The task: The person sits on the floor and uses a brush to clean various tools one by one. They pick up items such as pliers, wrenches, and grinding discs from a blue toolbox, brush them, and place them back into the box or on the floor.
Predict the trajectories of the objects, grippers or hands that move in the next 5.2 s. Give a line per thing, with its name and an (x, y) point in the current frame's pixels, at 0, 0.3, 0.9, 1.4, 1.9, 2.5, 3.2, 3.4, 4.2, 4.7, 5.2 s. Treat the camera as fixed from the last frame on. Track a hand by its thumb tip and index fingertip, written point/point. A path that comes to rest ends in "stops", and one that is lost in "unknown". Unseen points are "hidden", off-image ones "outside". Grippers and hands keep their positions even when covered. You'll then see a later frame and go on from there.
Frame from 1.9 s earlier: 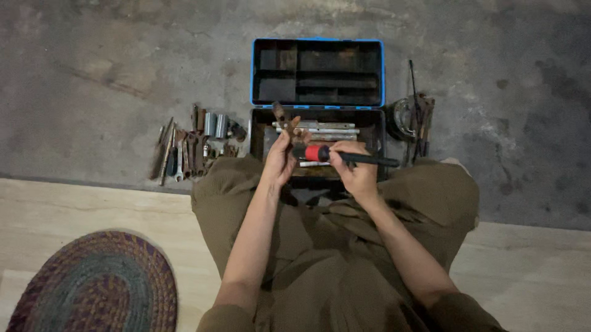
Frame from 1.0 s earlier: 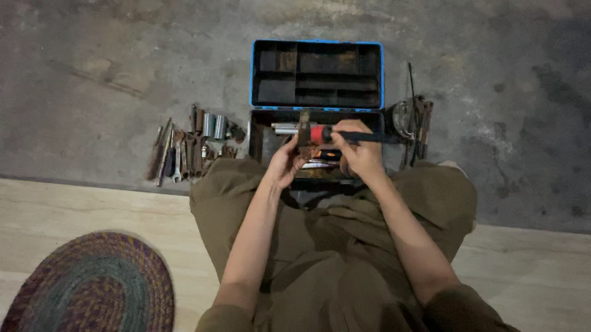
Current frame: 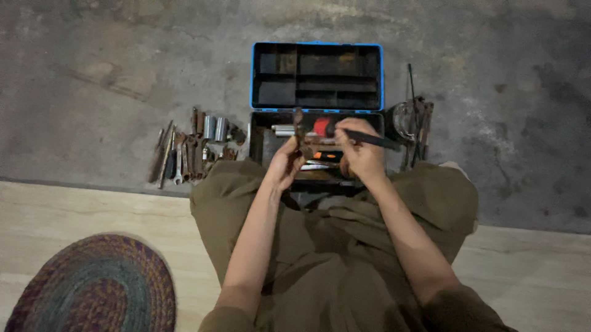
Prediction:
black brush with red collar: (351, 135) (361, 129) (425, 112) (427, 145) (428, 142) (438, 131) (354, 124) (354, 121) (349, 136) (358, 137) (372, 131)
rusty metal tool: (299, 132) (297, 129) (416, 109) hidden hidden hidden (425, 144) stops
small orange grinding disc with dark back: (345, 166) (345, 166) (345, 166) (353, 166) (352, 168) (344, 144) (310, 133) (311, 132) (305, 124) (300, 122) (301, 133)
left hand: (294, 136)/(308, 131) (294, 130)/(306, 126) (352, 125)/(346, 117) (338, 168)/(342, 151) (342, 165)/(346, 151) (332, 147)/(331, 145) (293, 140)/(297, 138) (296, 139)/(302, 138) (290, 138)/(295, 131) (288, 133)/(294, 133) (292, 141)/(286, 125)
right hand: (338, 133)/(339, 128) (351, 124)/(352, 122) (406, 108)/(413, 101) (406, 140)/(417, 136) (410, 138)/(417, 135) (426, 124)/(428, 128) (341, 124)/(342, 123) (342, 122)/(342, 123) (345, 129)/(343, 129) (356, 129)/(354, 131) (368, 125)/(364, 126)

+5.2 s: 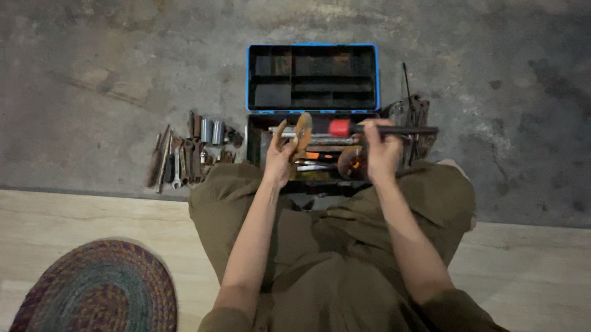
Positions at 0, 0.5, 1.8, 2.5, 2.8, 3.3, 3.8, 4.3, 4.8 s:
black brush with red collar: (374, 129) (360, 142) (347, 149) (346, 141) (345, 138) (353, 147) (358, 137) (361, 131) (360, 131)
left hand: (294, 140)/(288, 124) (307, 151)/(311, 141) (277, 127)/(296, 113) (285, 130)/(300, 116) (275, 127)/(304, 115) (277, 132)/(292, 120) (278, 132)/(292, 122) (285, 135)/(297, 127) (294, 135)/(304, 127)
right hand: (370, 123)/(366, 124) (351, 136)/(349, 136) (332, 148)/(334, 146) (335, 140)/(335, 135) (333, 141)/(332, 136) (348, 141)/(344, 140) (353, 130)/(350, 130) (350, 131)/(348, 128) (347, 128)/(347, 122)

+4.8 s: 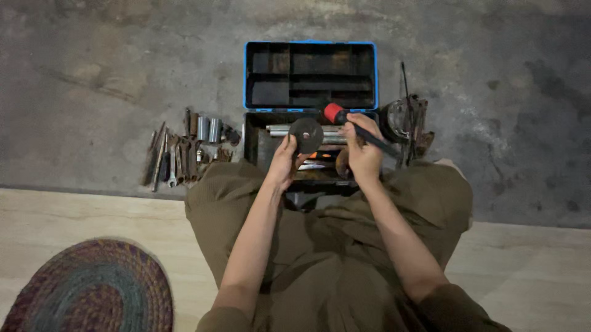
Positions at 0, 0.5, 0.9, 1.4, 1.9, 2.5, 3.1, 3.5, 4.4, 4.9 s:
black brush with red collar: (358, 131) (362, 133) (338, 146) (347, 139) (417, 115) (440, 138) (438, 136) (459, 82) (358, 148) (357, 142)
small orange grinding disc with dark back: (306, 136) (282, 138) (287, 140) (310, 145) (373, 120) (409, 127) (409, 131) (427, 123) stops
silver and red cutting disc: (344, 163) (344, 163) (344, 163) (344, 163) (344, 163) (337, 164) (337, 163) (330, 136) (332, 145) (337, 147)
large orange disc with blue stripe: hidden hidden hidden hidden hidden hidden hidden (337, 126) (320, 146) hidden
left hand: (292, 135)/(302, 126) (281, 134)/(284, 130) (292, 139)/(304, 129) (316, 140)/(327, 133) (340, 146)/(343, 141) (332, 165)/(322, 159) (325, 159)/(322, 151) (306, 139)/(307, 133) (312, 152)/(308, 139) (305, 150)/(303, 143)
right hand: (345, 128)/(346, 122) (356, 130)/(353, 128) (337, 139)/(336, 135) (330, 135)/(332, 126) (399, 113)/(402, 114) (428, 127)/(431, 130) (423, 135)/(428, 137) (461, 73)/(450, 84) (345, 135)/(351, 133) (352, 136)/(357, 129)

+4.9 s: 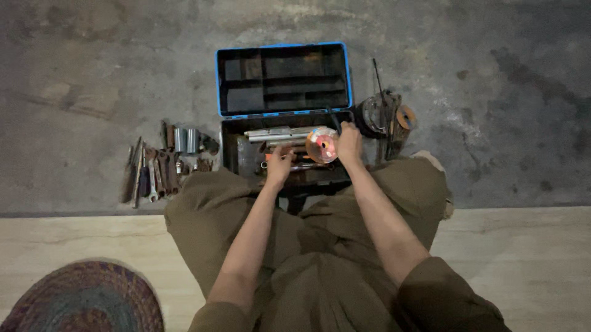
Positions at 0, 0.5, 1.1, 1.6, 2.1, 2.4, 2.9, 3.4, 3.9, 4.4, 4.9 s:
black brush with red collar: (342, 138) (341, 132) (324, 116) (311, 147) (317, 132) (309, 143) (321, 140) (320, 140) (297, 162) (305, 154) (325, 141)
silver and red cutting disc: (323, 145) (309, 141) (285, 131) (285, 128) (287, 131) (283, 125) (281, 127) (286, 130) (288, 129) (282, 131) (280, 125)
left hand: (292, 150)/(291, 144) (291, 141)/(290, 133) (269, 141)/(272, 133) (270, 137)/(274, 126) (273, 142)/(274, 130) (268, 140)/(268, 127) (271, 142)/(271, 138) (286, 147)/(278, 129) (279, 145)/(273, 136) (277, 141)/(271, 124) (264, 134)/(267, 122)
right hand: (336, 134)/(341, 127) (325, 128)/(328, 129) (318, 117)/(316, 112) (301, 144)/(305, 141) (307, 128)/(311, 126) (303, 140)/(308, 137) (311, 137)/(317, 134) (311, 138)/(318, 135) (290, 159)/(297, 153) (298, 153)/(306, 151) (319, 136)/(327, 136)

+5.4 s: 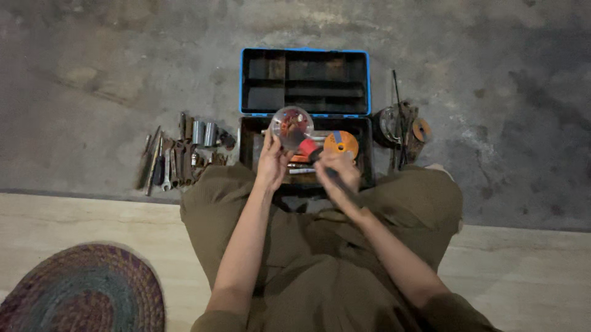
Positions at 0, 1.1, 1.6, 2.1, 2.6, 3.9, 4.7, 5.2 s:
black brush with red collar: (327, 169) (327, 172) (315, 181) (332, 161) (317, 173) (317, 190) (312, 190) (322, 182)
silver and red cutting disc: (292, 127) (289, 139) (291, 141) (295, 142) (296, 143) (284, 132) (278, 136) (282, 137)
left hand: (277, 137)/(276, 121) (260, 123)/(298, 122) (269, 127)/(291, 113) (272, 127)/(293, 114) (271, 126)/(298, 115) (260, 127)/(274, 108) (274, 131)/(279, 119) (280, 139)/(289, 130)
right hand: (318, 165)/(324, 165) (320, 165)/(326, 163) (308, 181)/(311, 176) (324, 157)/(330, 155) (309, 169)/(312, 164) (313, 188)/(316, 184) (302, 191)/(303, 183) (313, 181)/(318, 176)

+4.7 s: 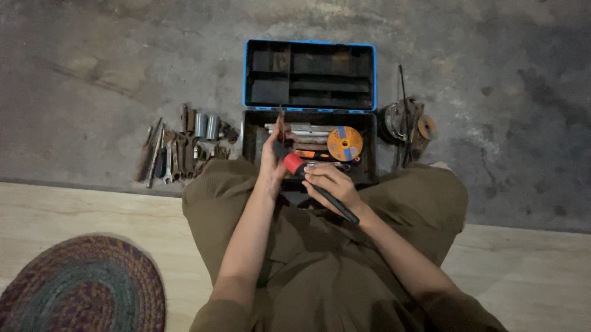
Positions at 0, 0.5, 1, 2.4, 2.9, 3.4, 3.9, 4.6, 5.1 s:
black brush with red collar: (316, 184) (326, 176) (328, 177) (310, 181) (321, 172) (369, 131) (440, 113) (422, 149) (431, 136)
silver and red cutting disc: (281, 129) (284, 130) (299, 137) (293, 128) (292, 126) (298, 116) (411, 97) (411, 132) (415, 129)
left hand: (276, 123)/(282, 112) (283, 132)/(292, 123) (267, 129)/(307, 136) (267, 118)/(286, 101) (262, 119)/(286, 101) (272, 110)/(288, 93) (344, 110)/(345, 102) (330, 152)/(313, 134) (324, 142)/(317, 138)
right hand: (305, 184)/(307, 177) (316, 175)/(322, 170) (314, 177)/(318, 173) (299, 179)/(305, 173) (313, 169)/(318, 165) (358, 117)/(353, 118) (432, 100)/(426, 105) (422, 135)/(417, 145) (425, 123)/(422, 135)

